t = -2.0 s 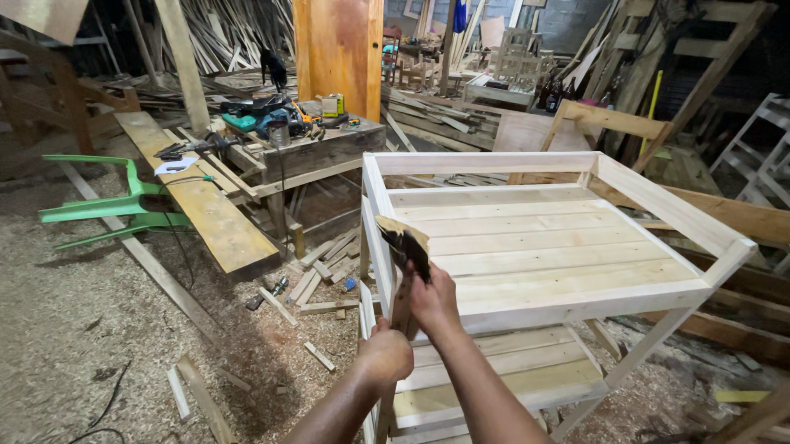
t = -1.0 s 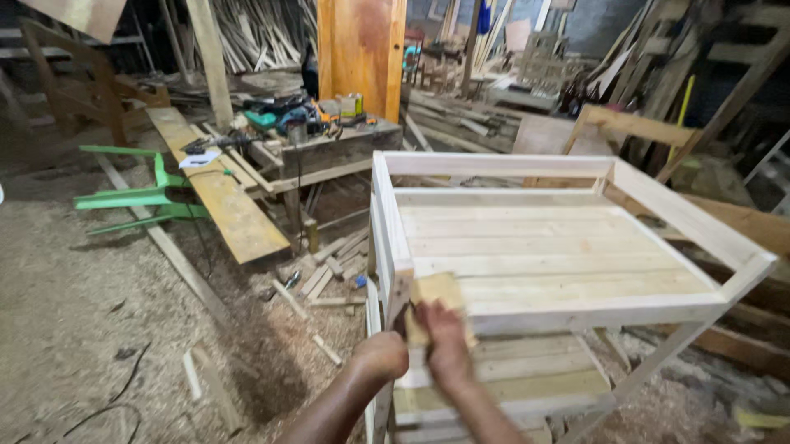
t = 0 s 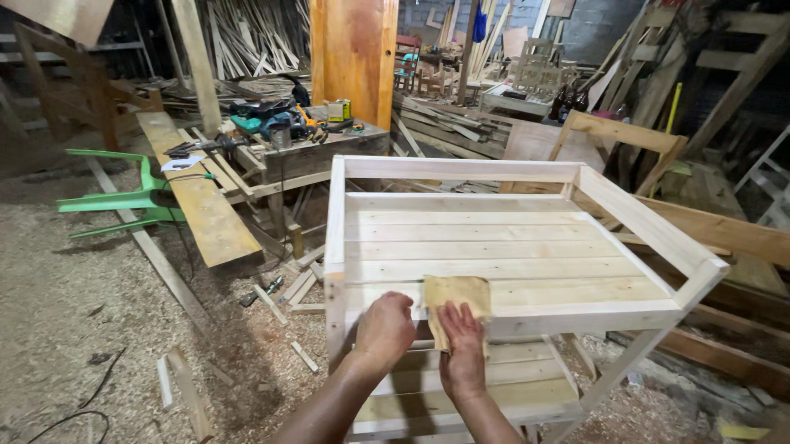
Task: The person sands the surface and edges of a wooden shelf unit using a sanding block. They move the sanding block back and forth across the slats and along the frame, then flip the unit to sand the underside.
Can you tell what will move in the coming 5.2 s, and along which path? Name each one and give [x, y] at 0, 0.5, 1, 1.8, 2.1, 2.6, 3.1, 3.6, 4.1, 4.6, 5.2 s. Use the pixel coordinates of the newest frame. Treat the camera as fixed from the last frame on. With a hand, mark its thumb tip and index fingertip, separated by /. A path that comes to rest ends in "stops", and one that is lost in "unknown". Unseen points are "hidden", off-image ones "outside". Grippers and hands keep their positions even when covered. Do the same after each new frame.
folded yellow and dark gray sandpaper: [457, 306] [537, 300] [636, 301] [606, 297] [665, 296] [633, 276] [598, 269] [591, 265] [591, 266] [635, 258] [611, 236]
left hand: [404, 311]/[409, 308] [458, 315]/[452, 292] [495, 315]/[486, 291] [531, 314]/[513, 296] [529, 310]/[510, 293] [534, 300]/[521, 280] [536, 296]/[525, 280] [558, 288]/[541, 270] [577, 288]/[563, 270] [623, 269]/[597, 253] [628, 237]/[619, 236]
right hand: [450, 326]/[450, 303] [535, 339]/[520, 302] [618, 324]/[613, 297] [605, 327]/[590, 301] [649, 319]/[637, 297] [624, 296]/[622, 279] [601, 296]/[585, 277] [599, 286]/[583, 272] [601, 296]/[587, 278] [650, 258]/[630, 264] [747, 251]/[726, 247]

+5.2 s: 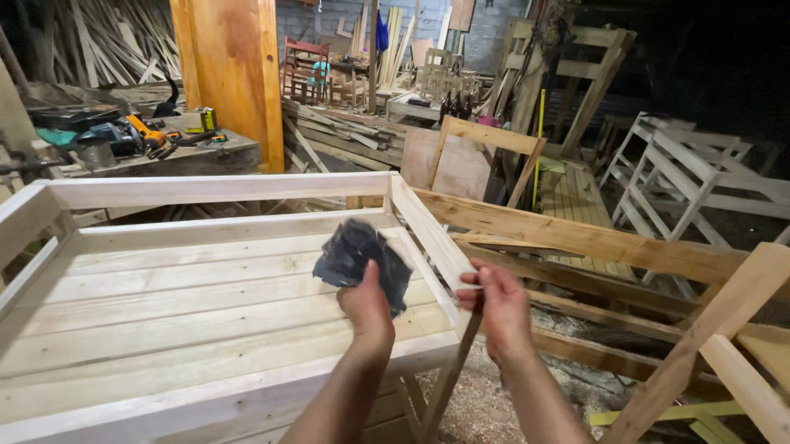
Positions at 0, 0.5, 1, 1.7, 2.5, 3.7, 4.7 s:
folded yellow and dark gray sandpaper: [362, 263] [429, 262] [415, 243] [382, 192] [383, 201] [396, 217] [387, 194]
left hand: [376, 263]/[376, 261] [449, 264]/[453, 268] [432, 244]/[440, 246] [395, 181]/[403, 196] [396, 194]/[402, 205] [409, 213]/[421, 220] [401, 187]/[410, 195]
right hand: [485, 273]/[472, 267] [501, 253]/[491, 246] [444, 224]/[436, 222] [424, 223]/[420, 226] [430, 225]/[425, 228] [431, 215]/[425, 219] [448, 218]/[440, 222]

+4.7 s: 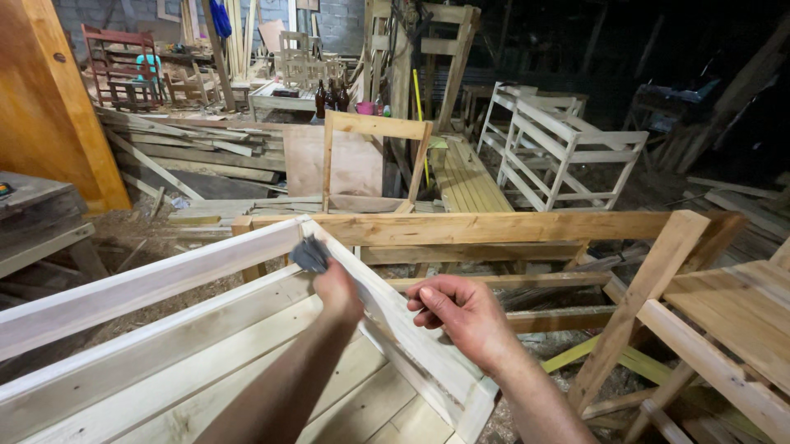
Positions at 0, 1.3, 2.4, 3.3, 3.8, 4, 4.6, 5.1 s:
folded yellow and dark gray sandpaper: [310, 255] [357, 264] [315, 230] [327, 242] [325, 239] [348, 263] [327, 242] [318, 232]
left hand: [328, 244]/[341, 248] [368, 270]/[341, 244] [340, 220]/[333, 222] [356, 239]/[353, 233] [351, 233]/[352, 227] [366, 271]/[368, 251] [348, 244]/[346, 237] [347, 222]/[343, 219]
right hand: [424, 291]/[411, 297] [421, 278]/[407, 281] [426, 278]/[412, 286] [429, 320]/[422, 313] [417, 330]/[415, 321] stops

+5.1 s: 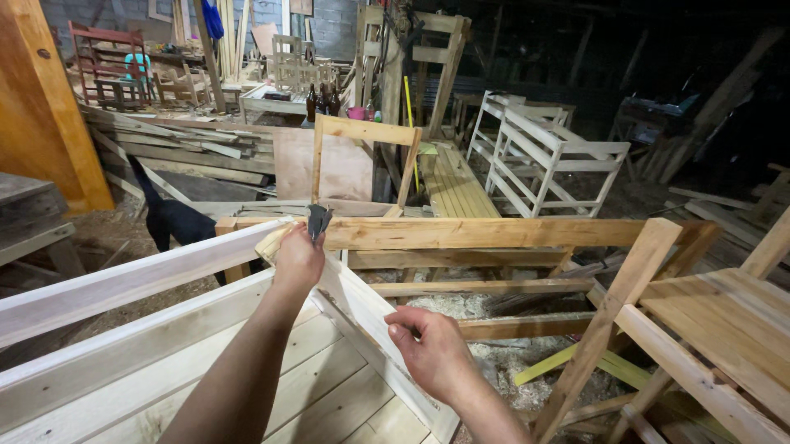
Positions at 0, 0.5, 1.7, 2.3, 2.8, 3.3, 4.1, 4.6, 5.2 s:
folded yellow and dark gray sandpaper: [298, 234] [307, 242] [316, 243] [328, 248] [280, 218] [283, 221] [293, 216] [178, 246] [251, 223]
left hand: [326, 225]/[323, 222] [330, 243]/[328, 235] [348, 243]/[344, 247] [348, 259]/[348, 261] [287, 216]/[291, 217] [298, 213]/[299, 215] [307, 218]/[308, 218] [204, 243]/[213, 244] [266, 221]/[267, 226]

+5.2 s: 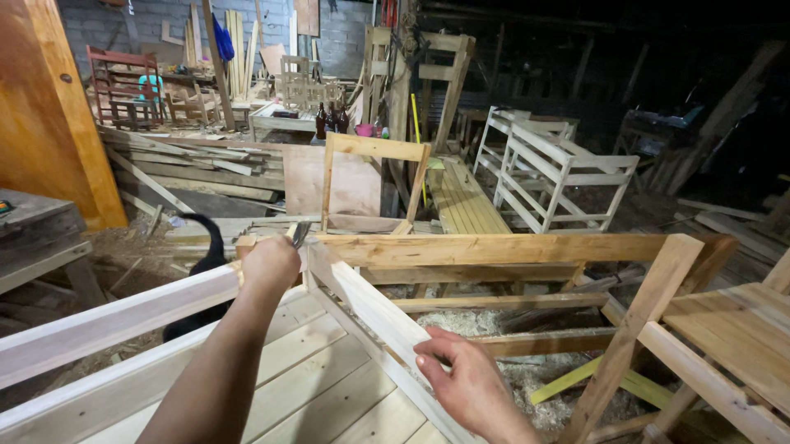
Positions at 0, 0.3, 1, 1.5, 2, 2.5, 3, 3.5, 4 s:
folded yellow and dark gray sandpaper: [274, 245] [214, 270] [308, 241] [310, 242] [330, 266] [336, 269] [379, 310] [437, 361] [434, 355]
left hand: [289, 243]/[290, 247] [234, 276]/[236, 269] [324, 234]/[320, 239] [332, 243]/[335, 245] [359, 273]/[355, 278] [366, 271]/[366, 262] [405, 323]/[397, 316] [464, 383]/[452, 349] [457, 370]/[450, 343]
right hand: [420, 360]/[418, 348] [417, 362]/[416, 347] [416, 364]/[415, 350] [410, 366]/[411, 350] [443, 329]/[431, 321] [471, 317]/[455, 307] [503, 323]/[486, 310] [506, 314]/[483, 304] [520, 314]/[484, 318]

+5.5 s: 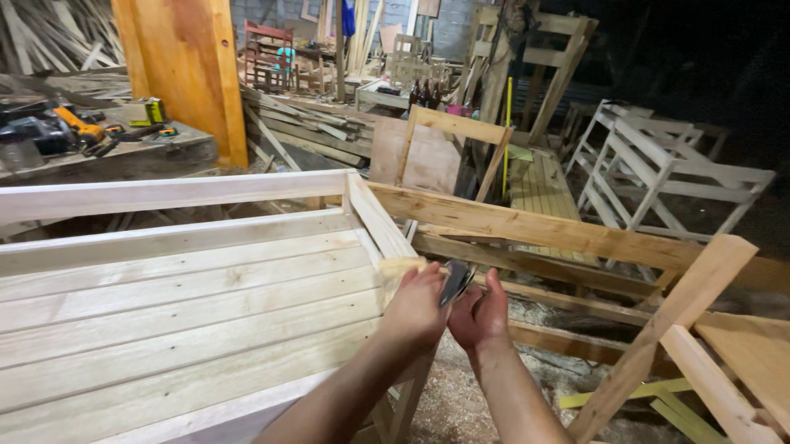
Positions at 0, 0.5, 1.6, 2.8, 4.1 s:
folded yellow and dark gray sandpaper: [432, 279] [438, 293] [435, 298] [421, 308] [422, 305]
left hand: [450, 296]/[452, 283] [436, 320]/[460, 301] [440, 329]/[452, 310] [425, 345]/[438, 331] [428, 310]/[422, 284]
right hand: [494, 269]/[452, 265] [496, 273]/[447, 269] [498, 285]/[454, 278] [495, 285]/[448, 272] [484, 272]/[443, 271]

